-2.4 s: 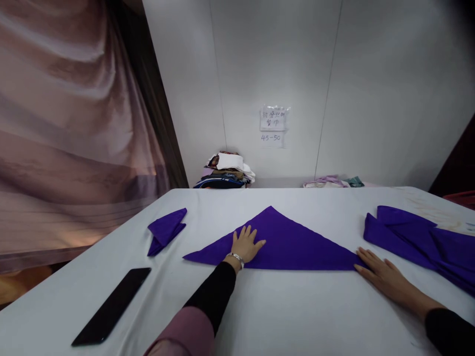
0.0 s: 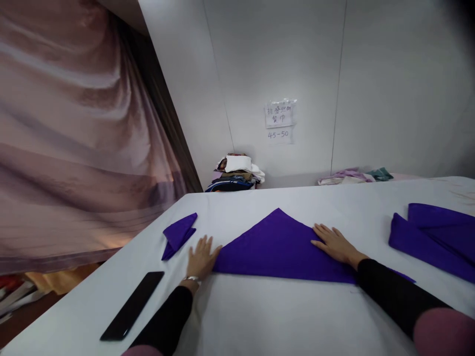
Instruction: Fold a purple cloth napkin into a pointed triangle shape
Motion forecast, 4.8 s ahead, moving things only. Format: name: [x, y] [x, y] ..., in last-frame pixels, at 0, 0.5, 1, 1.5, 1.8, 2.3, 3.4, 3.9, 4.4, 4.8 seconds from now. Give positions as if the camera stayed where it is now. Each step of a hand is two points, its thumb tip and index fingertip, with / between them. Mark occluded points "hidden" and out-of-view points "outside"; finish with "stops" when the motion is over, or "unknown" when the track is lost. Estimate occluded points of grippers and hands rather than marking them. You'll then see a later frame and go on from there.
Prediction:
purple cloth napkin: [284, 252] [284, 252] [284, 252] [280, 248] [278, 248] [280, 250] [279, 248] [279, 249] [301, 250] [309, 252]
left hand: [218, 251]/[217, 241] [253, 265]/[246, 248] [250, 263]/[247, 247] [244, 256]/[241, 244] [219, 249]/[215, 243] [212, 251]/[211, 253] [203, 256]/[200, 262] [205, 242]/[201, 241] [304, 250]/[301, 239] [337, 267]/[337, 252]
right hand: [312, 242]/[312, 228] [271, 268]/[273, 247] [354, 289]/[354, 264] [408, 268]/[398, 263] [397, 272]/[393, 274] [399, 275]/[401, 279] [312, 274]/[309, 254] [311, 278]/[308, 258] [305, 279]/[299, 257] [320, 265]/[312, 255]

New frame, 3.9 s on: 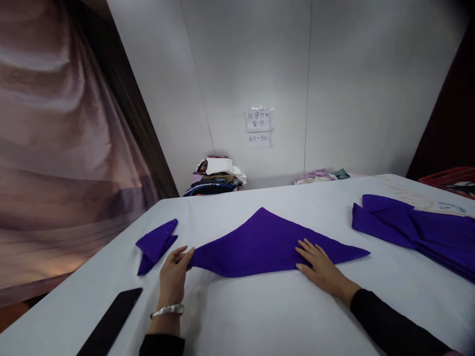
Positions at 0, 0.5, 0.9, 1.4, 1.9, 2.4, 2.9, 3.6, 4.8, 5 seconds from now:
purple cloth napkin: [267, 245] [291, 239] [298, 240] [299, 238] [300, 240] [300, 236] [300, 237] [300, 238] [302, 243] [301, 243]
left hand: [194, 247]/[188, 247] [292, 240]/[289, 230] [319, 250]/[318, 238] [301, 263]/[302, 244] [286, 264]/[293, 253] [288, 259]/[295, 252] [286, 259]/[294, 253] [295, 261]/[296, 254] [275, 269]/[286, 255] [276, 266]/[285, 257]
right hand: [299, 265]/[294, 249] [295, 265]/[288, 247] [306, 251]/[298, 244] [321, 239]/[319, 236] [341, 244]/[341, 238] [358, 240]/[355, 230] [363, 245]/[356, 235] [368, 243]/[361, 237] [365, 253]/[368, 259] [366, 253]/[366, 257]

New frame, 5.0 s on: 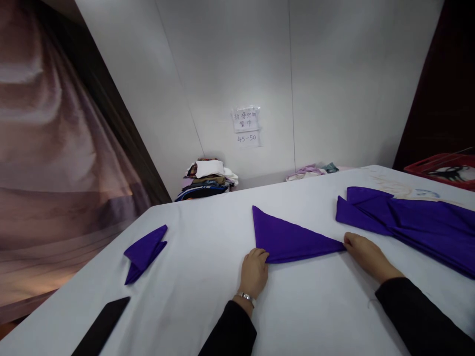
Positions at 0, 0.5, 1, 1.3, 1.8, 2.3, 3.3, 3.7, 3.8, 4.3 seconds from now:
purple cloth napkin: [286, 239] [289, 247] [298, 261] [296, 262] [297, 260] [297, 260] [294, 264] stops
left hand: [262, 264]/[271, 255] [275, 282]/[286, 274] [298, 316]/[315, 310] [296, 320]/[317, 299] [314, 326]/[318, 296] [322, 329]/[316, 294] [337, 318]/[332, 283] unknown
right hand: [347, 244]/[348, 248] [347, 236]/[341, 234] [355, 231]/[349, 223] [344, 232]/[346, 238] [344, 231]/[344, 237] [344, 232]/[348, 234] [326, 268]/[322, 244] [329, 258]/[326, 239] [330, 252]/[328, 236] [337, 245]/[334, 234]

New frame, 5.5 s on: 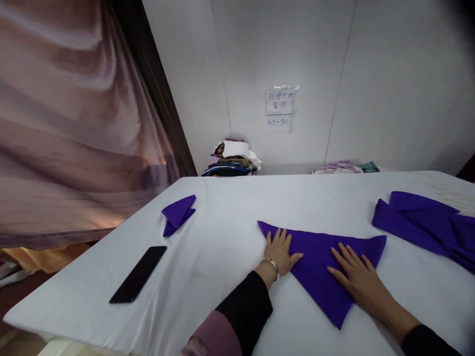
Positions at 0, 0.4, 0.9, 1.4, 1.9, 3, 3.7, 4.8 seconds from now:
purple cloth napkin: [325, 263] [325, 263] [325, 263] [325, 263] [325, 263] [325, 263] [321, 255] [300, 274]
left hand: [304, 253]/[293, 235] [282, 233]/[273, 221] [263, 216]/[256, 210] [256, 215]/[257, 212] [259, 221]/[261, 216] unknown
right hand: [332, 272]/[328, 252] [331, 272]/[329, 251] [331, 272]/[329, 249] [329, 271]/[329, 248] [328, 265]/[330, 245] [356, 234]/[353, 223] [384, 252]/[381, 241] [327, 233]/[328, 218]

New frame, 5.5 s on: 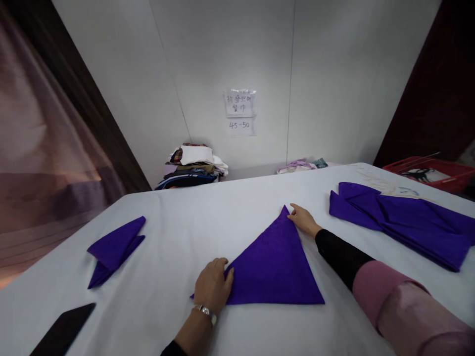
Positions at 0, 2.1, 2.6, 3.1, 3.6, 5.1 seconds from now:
purple cloth napkin: [273, 269] [264, 263] [265, 258] [263, 261] [267, 265] [271, 270]
right hand: [289, 215]/[289, 204] [273, 253]/[272, 229] [278, 288]/[273, 250] [287, 310]/[279, 264] [285, 275]/[282, 245] [287, 213]/[289, 214]

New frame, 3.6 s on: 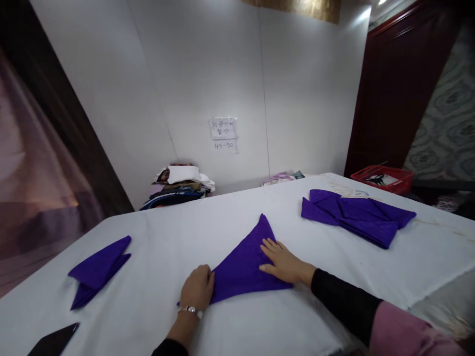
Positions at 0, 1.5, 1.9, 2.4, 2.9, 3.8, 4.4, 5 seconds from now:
purple cloth napkin: [249, 267] [254, 271] [255, 273] [252, 278] [250, 280] [248, 269] [252, 267] [254, 266]
left hand: [212, 272]/[211, 279] [212, 272]/[211, 282] [212, 272]/[211, 282] [279, 256]/[274, 239] [285, 264]/[282, 245] [288, 266]/[282, 245] [280, 280]/[273, 258] [198, 301]/[213, 283]
right hand: [260, 268]/[260, 246] [267, 220]/[269, 221] [266, 217]/[269, 217] [266, 217]/[269, 216] [266, 215]/[269, 214] [271, 209]/[272, 205] [262, 244]/[259, 234] [277, 301]/[264, 274]

